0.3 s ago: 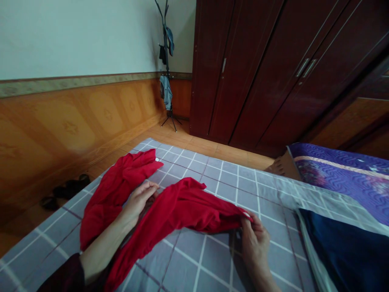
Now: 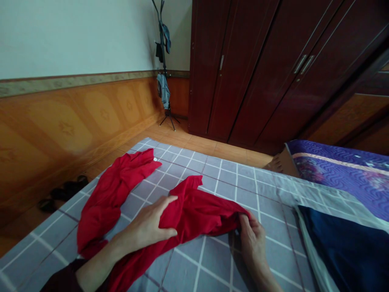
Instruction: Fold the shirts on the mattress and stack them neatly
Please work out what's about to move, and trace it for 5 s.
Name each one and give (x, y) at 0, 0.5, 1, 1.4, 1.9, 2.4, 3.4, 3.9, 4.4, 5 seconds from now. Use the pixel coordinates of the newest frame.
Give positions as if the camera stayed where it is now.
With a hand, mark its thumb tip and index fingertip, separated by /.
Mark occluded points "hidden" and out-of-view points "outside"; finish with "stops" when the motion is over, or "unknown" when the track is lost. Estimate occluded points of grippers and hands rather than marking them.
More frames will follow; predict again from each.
red T-shirt with white Chinese characters and print: (182, 217) (173, 215) (169, 218) (169, 227) (166, 232) (162, 225) (162, 246) (96, 273) (197, 290) (250, 138)
left hand: (168, 215)/(173, 198) (161, 203)/(165, 199) (158, 199)/(170, 191) (169, 212)/(167, 217) (172, 216)/(187, 193) (166, 199)/(167, 197) (140, 242)/(138, 237) unknown
right hand: (239, 210)/(234, 209) (208, 251)/(202, 234) (216, 244)/(207, 230) (199, 250)/(193, 232) (203, 247)/(200, 234) (205, 241)/(207, 220) (224, 226)/(220, 207) (256, 245)/(243, 224) outside/(370, 254) unknown

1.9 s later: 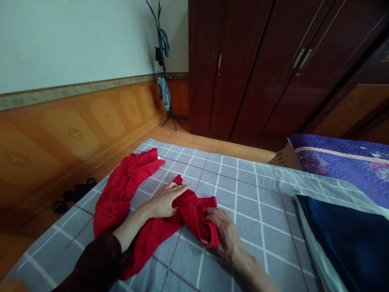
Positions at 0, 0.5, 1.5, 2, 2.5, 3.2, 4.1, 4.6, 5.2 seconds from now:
red T-shirt with white Chinese characters and print: (172, 221) (168, 214) (169, 231) (116, 247) (200, 258) (235, 127) (210, 215) (206, 230) (207, 216)
left hand: (178, 208)/(190, 187) (171, 191)/(172, 189) (150, 226)/(148, 222) unknown
right hand: (206, 233)/(203, 222) (208, 227)/(209, 210) (225, 214)/(221, 198) (252, 224)/(240, 208) outside/(348, 224) unknown

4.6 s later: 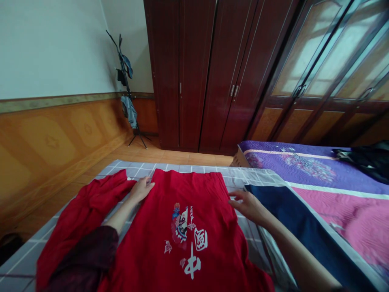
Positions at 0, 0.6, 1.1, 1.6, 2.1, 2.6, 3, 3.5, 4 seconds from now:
red T-shirt with white Chinese characters and print: (184, 239) (184, 226) (184, 223) (188, 219) (188, 216) stops
left hand: (154, 183)/(152, 180) (157, 169)/(155, 171) (160, 171)/(158, 171) (159, 177)/(161, 177) (160, 175)/(161, 175) (158, 176)/(165, 173) (163, 174)/(165, 176) (160, 172)/(156, 176) (156, 169)/(153, 173)
right hand: (231, 201)/(227, 197) (222, 174)/(223, 177) (221, 174)/(222, 174) (222, 176)/(220, 174) (225, 174)/(223, 174) (223, 177)/(221, 175) (223, 175)/(222, 177) (224, 174)/(225, 176) (224, 172)/(226, 175)

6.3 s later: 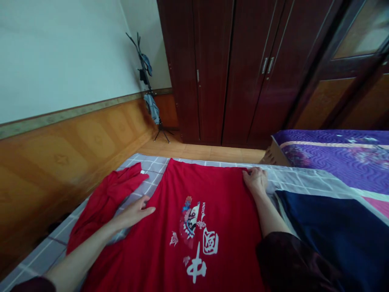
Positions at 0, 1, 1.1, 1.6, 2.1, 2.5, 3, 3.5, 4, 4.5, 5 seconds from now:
red T-shirt with white Chinese characters and print: (194, 235) (193, 238) (194, 237) (192, 240) (186, 254) (193, 247) (196, 236) (191, 226) (193, 229) (195, 237) (189, 244)
right hand: (245, 170)/(247, 173) (243, 169)/(247, 173) (244, 169)/(247, 172) (244, 169)/(247, 173) (230, 187)/(240, 175) (210, 216)/(216, 199) (223, 186)/(231, 176) (171, 175)/(173, 168) (176, 173)/(180, 164) (226, 186)/(235, 175) (237, 241)/(249, 218)

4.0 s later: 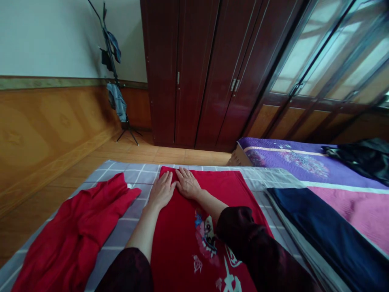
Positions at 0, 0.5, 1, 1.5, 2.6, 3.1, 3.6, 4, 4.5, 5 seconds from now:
red T-shirt with white Chinese characters and print: (207, 243) (209, 252) (208, 263) (212, 266) (223, 281) (220, 275) (222, 276) (231, 285) outside outside
left hand: (174, 182)/(172, 173) (175, 184)/(171, 175) (175, 185)/(170, 175) (175, 184)/(170, 174) outside/(310, 286) outside/(319, 290) outside outside outside outside
right hand: (176, 183)/(178, 171) (231, 191)/(234, 179) (257, 243)/(258, 218) outside outside outside outside outside outside outside

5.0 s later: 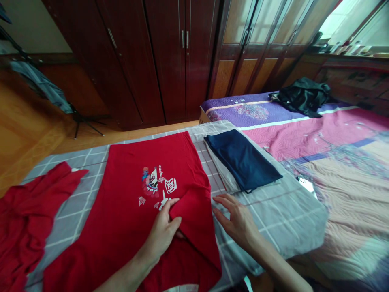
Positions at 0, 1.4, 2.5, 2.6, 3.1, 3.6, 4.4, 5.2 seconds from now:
red T-shirt with white Chinese characters and print: (153, 204) (150, 209) (154, 199) (153, 198) (154, 196) stops
left hand: (184, 217)/(179, 201) outside/(223, 261) (43, 288)/outside (39, 287)/outside (54, 257)/(48, 252) (122, 215)/(119, 202) (111, 215)/(111, 210) (116, 204)/(118, 205)
right hand: (215, 208)/(210, 200) (184, 222)/(177, 197) outside outside outside outside outside outside

